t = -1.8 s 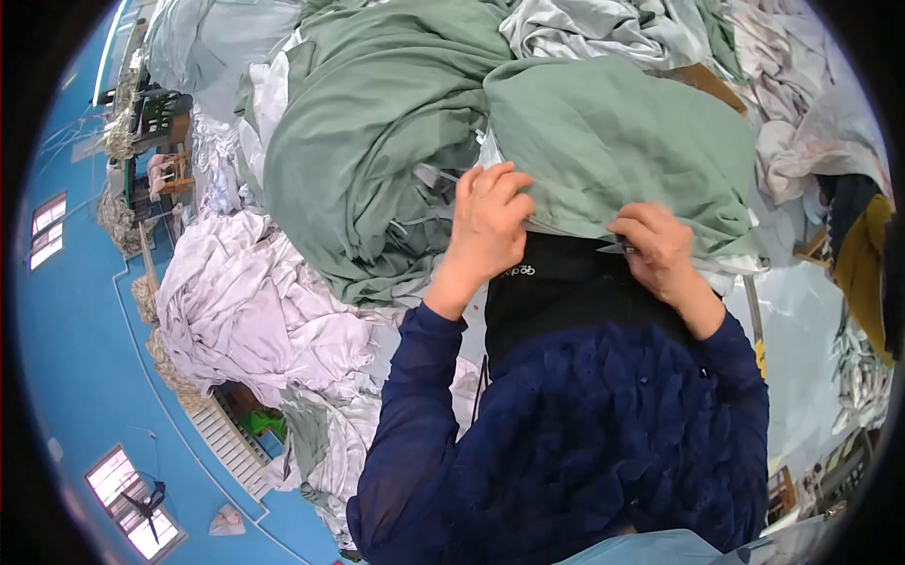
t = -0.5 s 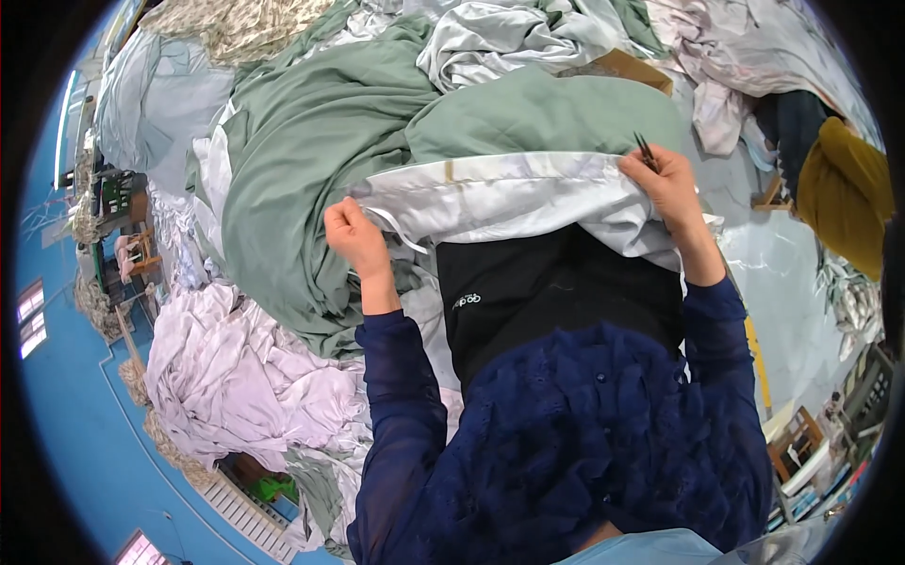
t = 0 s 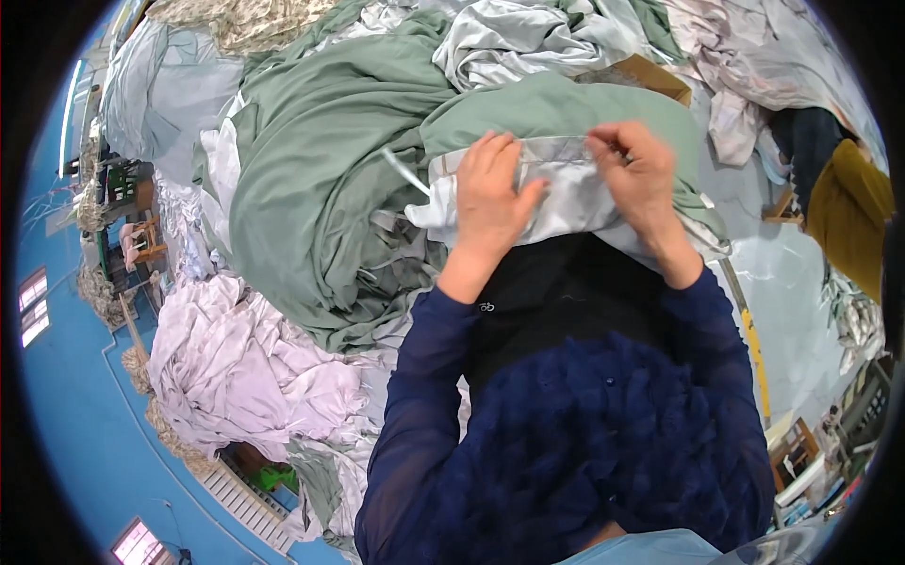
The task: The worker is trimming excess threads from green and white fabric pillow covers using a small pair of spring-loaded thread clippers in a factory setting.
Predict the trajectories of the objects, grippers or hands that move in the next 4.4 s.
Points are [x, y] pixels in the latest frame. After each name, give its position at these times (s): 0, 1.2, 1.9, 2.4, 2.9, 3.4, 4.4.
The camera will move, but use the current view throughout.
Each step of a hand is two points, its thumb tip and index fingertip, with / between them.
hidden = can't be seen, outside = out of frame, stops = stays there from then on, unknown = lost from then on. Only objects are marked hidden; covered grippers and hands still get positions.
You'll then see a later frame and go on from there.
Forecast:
black thread clippers: [619, 153] [562, 138] [542, 167] [544, 166] [563, 169] [561, 170] [558, 195]
green and white fabric cover: [559, 153] [565, 149] [568, 145] [561, 144] [562, 149] [567, 151] [581, 162]
left hand: [538, 182]/[519, 145] [531, 187]/[488, 124] [529, 182]/[489, 125] unknown
right hand: [596, 145]/[601, 132] [544, 144]/[541, 149] [529, 178]/[537, 172] [530, 160]/[532, 156] [549, 199]/[559, 201] [539, 197]/[540, 175] [538, 213]/[544, 201]

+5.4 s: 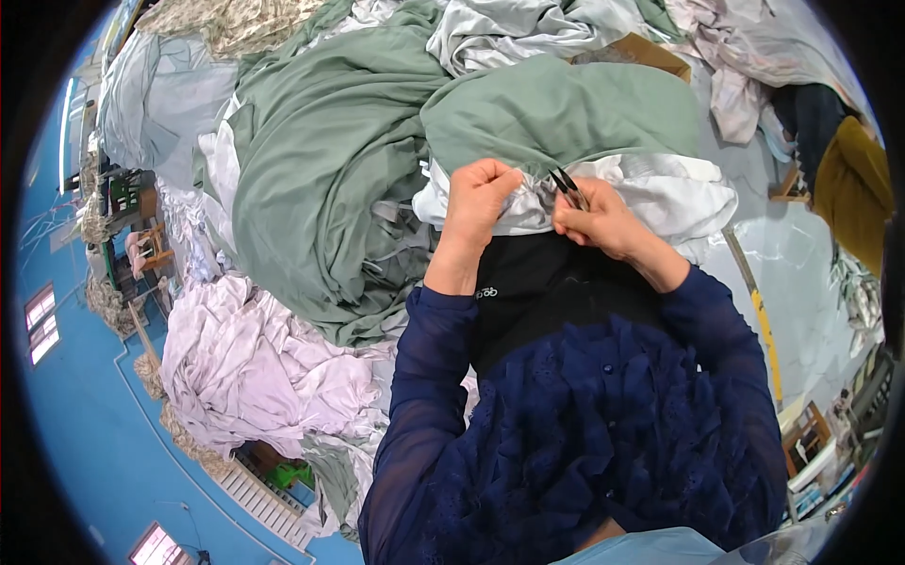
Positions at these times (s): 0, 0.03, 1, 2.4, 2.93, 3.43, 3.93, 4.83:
black thread clippers: [568, 189] [573, 194] [568, 175] [726, 23] [656, 78] [543, 176] [566, 152] [700, 53]
green and white fabric cover: [568, 141] [568, 142] [572, 144] [586, 147] [576, 144] [568, 133] [572, 129] [574, 142]
left hand: [517, 172]/[518, 182] [518, 173]/[519, 183] [529, 171]/[527, 183] [497, 170]/[498, 178] [497, 163]/[498, 168] [506, 158]/[507, 166] stops
right hand: [553, 212]/[562, 212] [557, 219]/[567, 219] [539, 188]/[535, 190] [710, 19]/[705, 24] [683, 31]/[676, 23] [541, 186]/[538, 167] [541, 158]/[543, 158] [678, 46]/[680, 37]

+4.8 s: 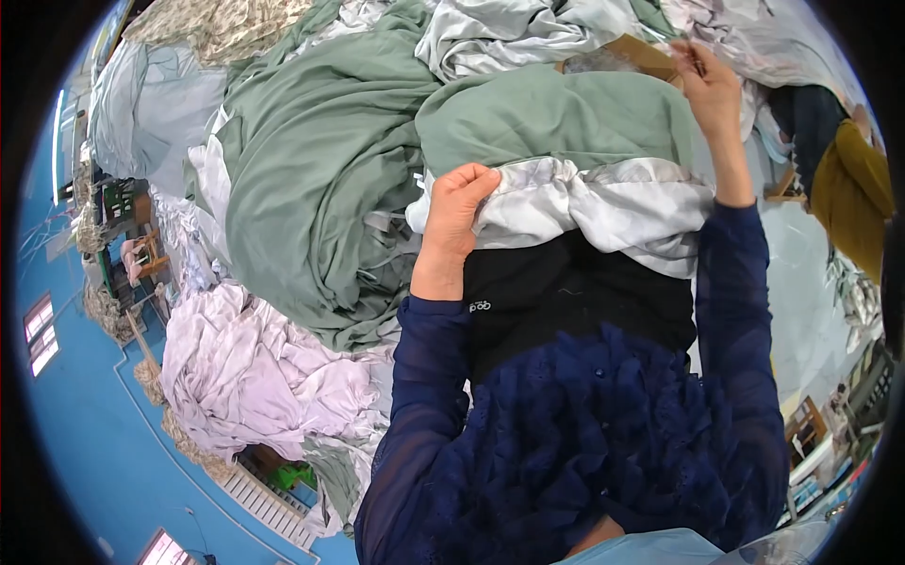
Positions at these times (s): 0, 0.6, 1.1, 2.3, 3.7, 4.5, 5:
black thread clippers: [696, 62] [639, 119] [585, 173] [621, 148] [739, 131] [738, 135] [540, 161]
green and white fabric cover: [563, 158] [559, 153] [569, 153] [546, 163] [570, 158] [544, 154] [557, 146]
left hand: [495, 172]/[495, 181] [494, 172]/[492, 182] [477, 172]/[477, 181] [443, 199]/[436, 203] [404, 169]/[402, 167] [399, 159]/[405, 162] [435, 161]/[425, 151]
right hand: [673, 56]/[676, 45] [586, 175]/[585, 162] [582, 182]/[572, 155] [604, 172]/[613, 173] [725, 140]/[727, 143] [723, 141]/[727, 147] [528, 159]/[522, 147]

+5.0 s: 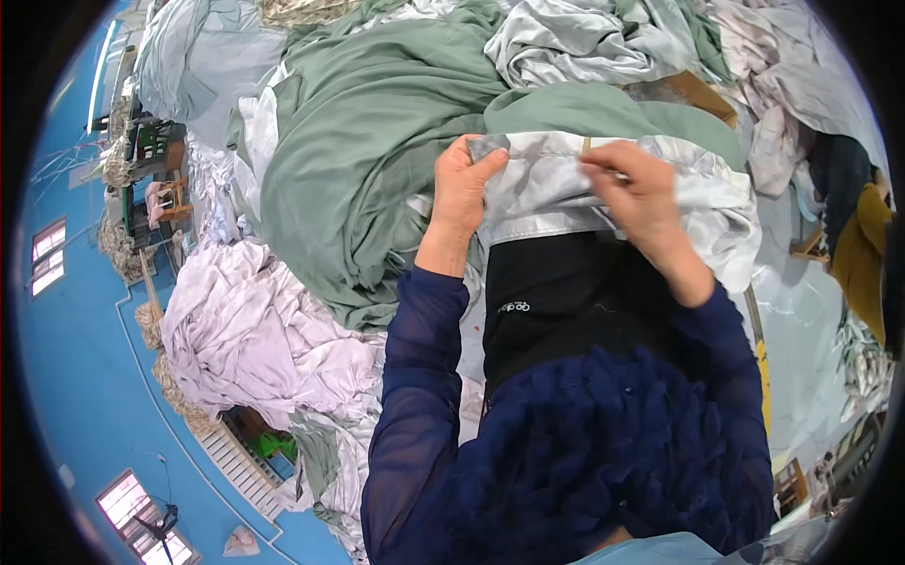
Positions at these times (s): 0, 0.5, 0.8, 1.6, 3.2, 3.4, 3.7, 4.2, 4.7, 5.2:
black thread clippers: [608, 172] [532, 171] [589, 139] [723, 71] hidden hidden hidden hidden hidden hidden
green and white fabric cover: [622, 162] [626, 162] [626, 165] [632, 173] [692, 249] [732, 220] [751, 232] [729, 206] [643, 191] [602, 195]
left hand: [505, 152]/[495, 141] [529, 155]/[523, 144] [532, 157]/[530, 142] [527, 182]/[517, 162] [597, 160]/[602, 150] [655, 166]/[662, 156] [665, 107]/[676, 99] [151, 157]/[145, 142] [344, 225]/[343, 220] [336, 220]/[337, 212]
right hand: [597, 168]/[594, 156] [550, 177]/[546, 161] [575, 145]/[580, 153] [715, 70]/[719, 72] unknown

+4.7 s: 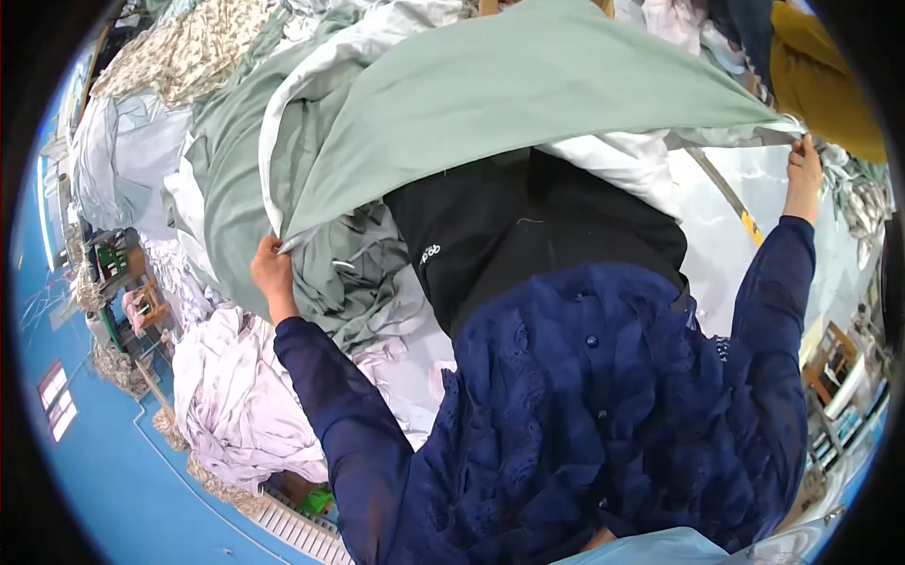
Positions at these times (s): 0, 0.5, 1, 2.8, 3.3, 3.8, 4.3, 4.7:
black thread clippers: hidden hidden hidden outside outside outside outside [559, 3]
green and white fabric cover: [523, 92] [487, 113] [484, 94] [279, 132] [321, 107] [333, 135] [327, 155] [303, 166]
small open cardboard box: [544, 6] [544, 6] [544, 6] [544, 6] [544, 6] [544, 6] [517, 1] [563, 33]
left hand: [278, 249]/[276, 244] [268, 246]/[267, 239] [282, 171]/[271, 174] [101, 345]/[101, 349] [324, 36]/[298, 14] [370, 77]/[369, 82] [363, 106]/[358, 103] [389, 27]/[382, 32]
right hand: [805, 131]/[805, 135] [808, 134]/[807, 139] [811, 131]/[814, 137] outside outside outside outside [564, 8]/[560, 0]

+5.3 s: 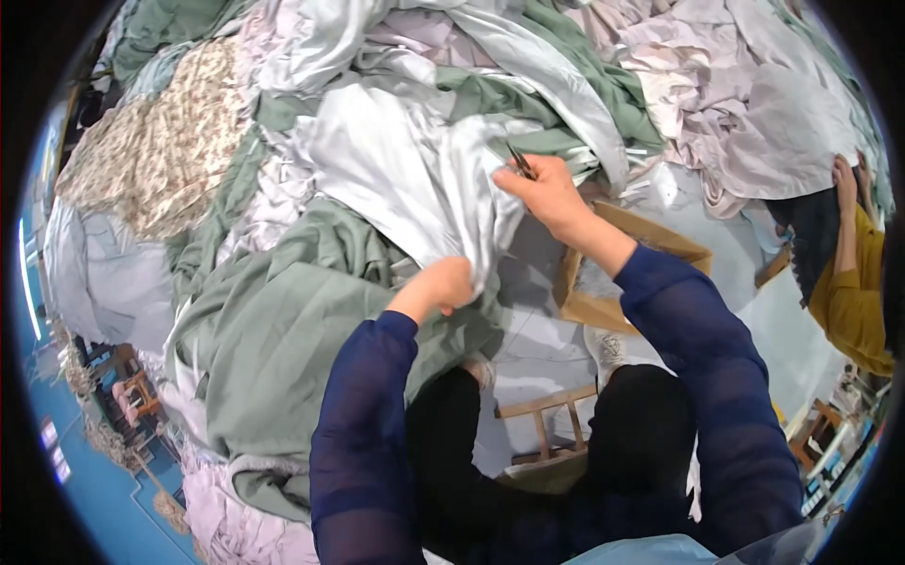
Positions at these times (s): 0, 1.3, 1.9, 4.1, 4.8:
black thread clippers: [522, 164] [521, 333] [368, 161] outside hidden
green and white fabric cover: [424, 177] hidden [339, 312] outside outside
left hand: [470, 293]/[455, 300] outside [516, 467]/[493, 420] outside unknown
right hand: [497, 178]/[506, 187] [482, 352]/[479, 354] [380, 166]/[361, 152] outside unknown

